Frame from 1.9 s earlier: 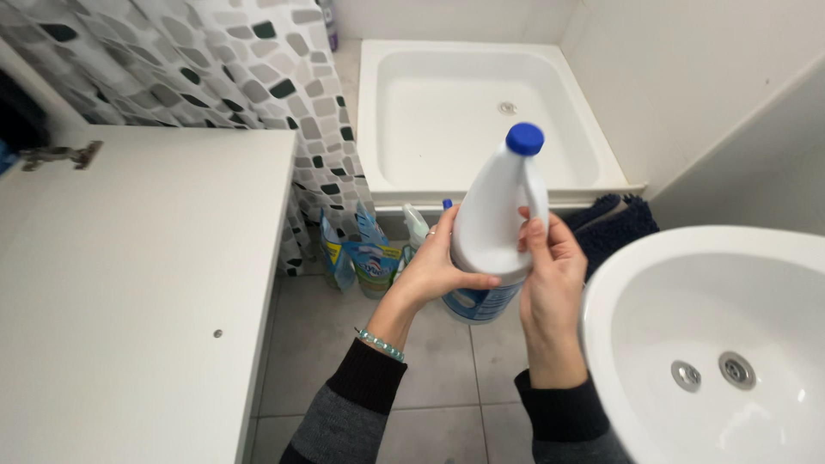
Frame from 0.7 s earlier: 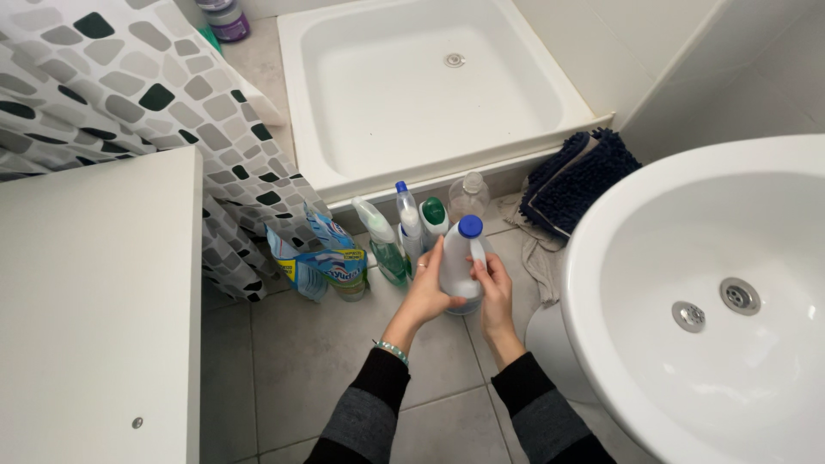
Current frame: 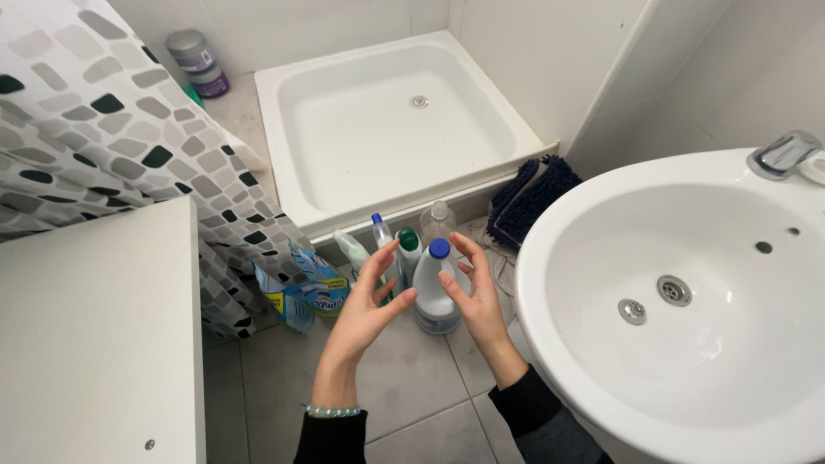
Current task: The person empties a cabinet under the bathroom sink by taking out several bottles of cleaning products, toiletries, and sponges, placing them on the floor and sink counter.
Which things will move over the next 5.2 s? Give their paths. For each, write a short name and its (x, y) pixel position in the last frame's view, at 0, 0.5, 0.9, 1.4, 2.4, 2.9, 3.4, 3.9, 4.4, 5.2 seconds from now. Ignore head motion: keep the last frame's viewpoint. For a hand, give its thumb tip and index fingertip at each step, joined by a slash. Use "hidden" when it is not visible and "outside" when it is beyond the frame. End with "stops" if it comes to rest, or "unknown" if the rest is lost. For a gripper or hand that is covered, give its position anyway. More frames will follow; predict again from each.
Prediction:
Pato toilet cleaner bottle with yellow cap: hidden hidden outside outside outside outside (82, 296) (342, 299) (375, 308) (388, 332)
left hand: (416, 294)/(398, 242) (306, 220)/(282, 160) outside outside outside outside (46, 350)/(36, 315) (286, 320)/(283, 285) (311, 360)/(303, 307) (290, 367)/(278, 306)
right hand: (443, 275)/(455, 236) (365, 238)/(375, 169) outside outside outside outside (42, 324)/(23, 249) (333, 310)/(345, 272) (372, 319)/(381, 295) (383, 336)/(389, 301)

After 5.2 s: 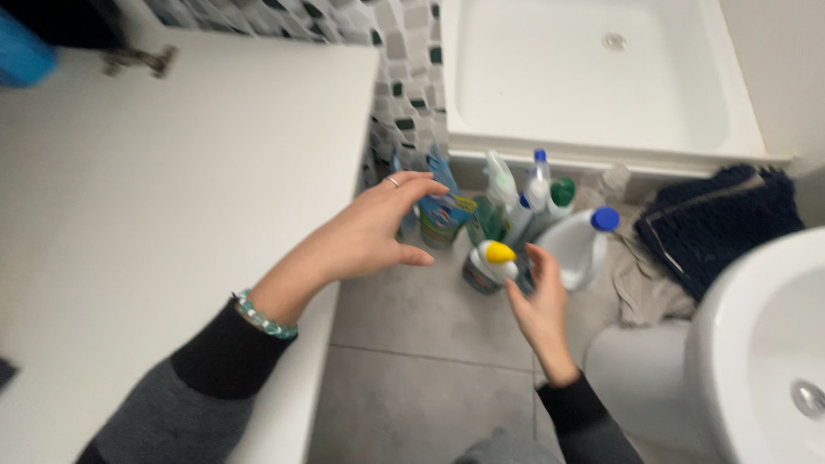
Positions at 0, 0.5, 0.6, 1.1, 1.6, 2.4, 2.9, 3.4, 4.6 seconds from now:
blue and white bottle with blue cap: (19, 52) (19, 52) (19, 52) outside outside outside outside outside (598, 348)
left hand: (431, 263)/(444, 191) (140, 132)/(16, 12) (52, 110)/outside outside outside outside unknown
right hand: (506, 279)/(530, 247) (217, 133)/(236, 35) (127, 107)/outside outside outside outside unknown

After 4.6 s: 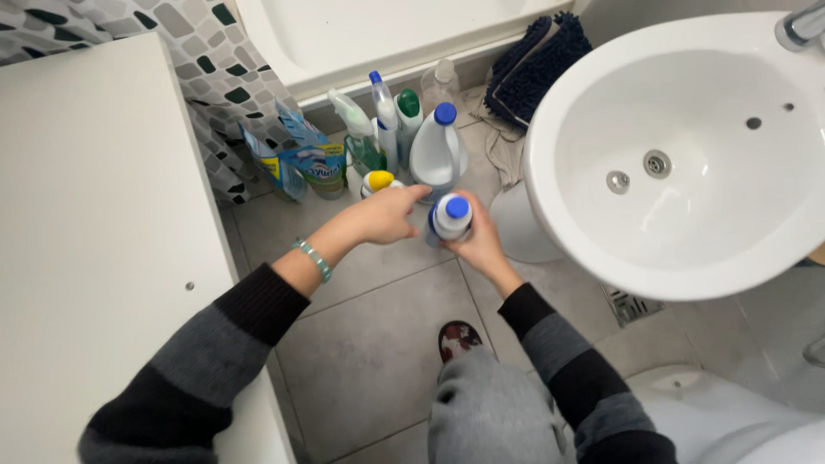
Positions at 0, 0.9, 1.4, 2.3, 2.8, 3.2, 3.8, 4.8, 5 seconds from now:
blue and white bottle with blue cap: (449, 219) (429, 244) stops
left hand: (416, 234)/(430, 187) (313, 223)/(322, 161) outside outside outside outside outside outside outside
right hand: (439, 242)/(454, 194) (373, 213)/(392, 145) outside outside outside outside outside outside outside

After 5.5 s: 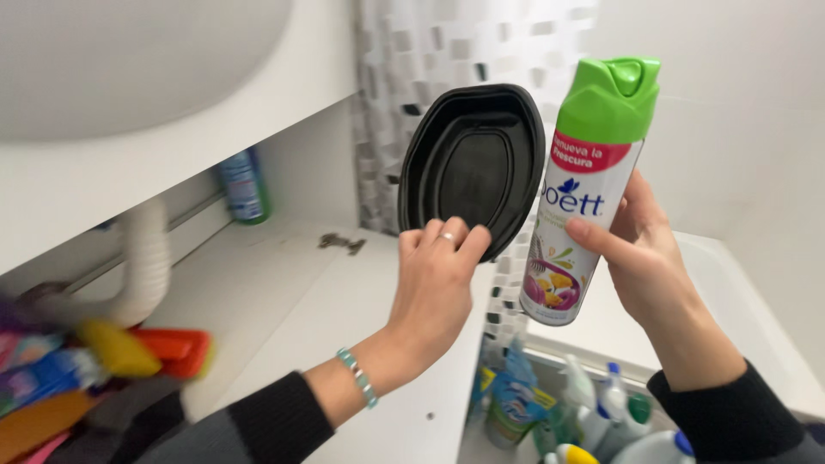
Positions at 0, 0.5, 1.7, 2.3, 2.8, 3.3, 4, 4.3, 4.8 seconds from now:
Poett air freshener can with green cap: (584, 193) outside outside outside outside outside outside stops
black plastic tray: (470, 174) (706, 233) outside (691, 438) (649, 423) (609, 423) (609, 418) (575, 393) (471, 349)
left hand: (456, 264)/(482, 251) (632, 339)/(681, 332) outside outside outside outside outside outside/(571, 457) (468, 390)/(474, 379)
right hand: (577, 227)/(588, 160) outside outside outside outside outside outside/(660, 442) (614, 438)/(608, 414) (502, 368)/(510, 359)

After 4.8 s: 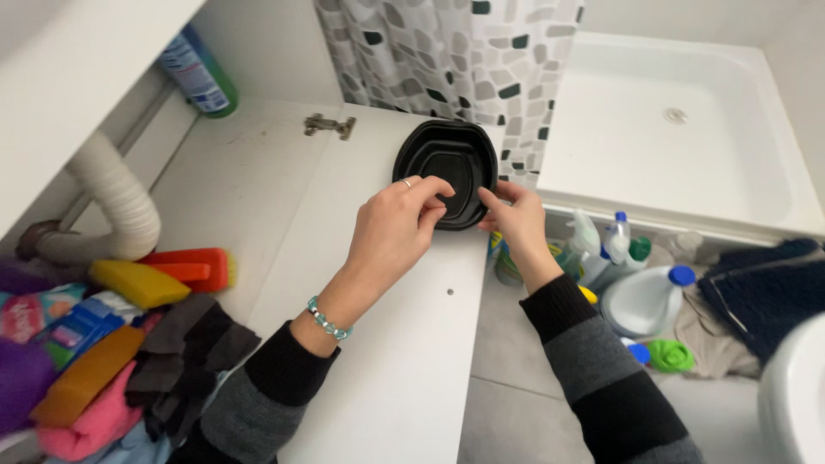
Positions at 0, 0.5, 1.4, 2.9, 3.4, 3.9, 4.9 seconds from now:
black plastic tray: (446, 174) (426, 162) stops
orange sponge: (88, 375) (88, 375) (88, 375) (417, 126) (406, 129) (410, 138) hidden
yellow sponge: (138, 282) (138, 282) (138, 282) (85, 251) (360, 159) (409, 183) (409, 183)
purple plastic soap box: (19, 380) (19, 380) (19, 380) (19, 380) (19, 380) (19, 380) outside
left hand: (440, 208)/(445, 196) (357, 204)/(355, 187) outside (134, 276)/(109, 276) (349, 184)/(337, 167) (350, 256)/(348, 227) outside
right hand: (481, 189)/(490, 180) (420, 162)/(436, 114) (138, 444)/outside (410, 113)/(414, 95) (415, 121)/(407, 112) (435, 140)/(429, 122) (42, 445)/outside

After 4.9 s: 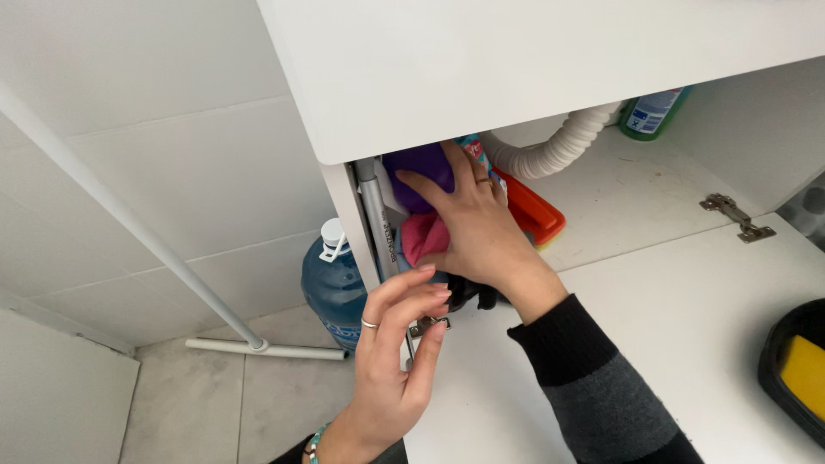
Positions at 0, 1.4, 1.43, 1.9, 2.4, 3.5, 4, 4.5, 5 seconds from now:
black plastic tray: (797, 371) (797, 371) (797, 371) (795, 437) (750, 402) (685, 332) (685, 332) hidden hidden
purple plastic soap box: (420, 178) outside outside hidden hidden (802, 338) (798, 336) hidden hidden
pink cloth: (423, 240) (755, 261) (801, 282) outside (779, 333) (626, 313) (617, 314) (769, 421) outside
black and grey striped cloth: (472, 291) (472, 291) (472, 291) (472, 291) (525, 313) (701, 326) (691, 324) hidden hidden
light blue rubber gloves: (418, 274) (418, 274) (418, 274) (418, 274) (418, 274) (430, 268) (823, 257) outside outside
left hand: (438, 322)/(438, 297) (781, 330)/outside (812, 338)/outside (788, 371)/outside (538, 326)/(540, 266) (463, 286)/(474, 254) (734, 241)/(816, 203) outside outside
right hand: (422, 263)/(403, 172) outside outside outside outside (779, 380)/(790, 362) (775, 380)/(785, 368) outside outside

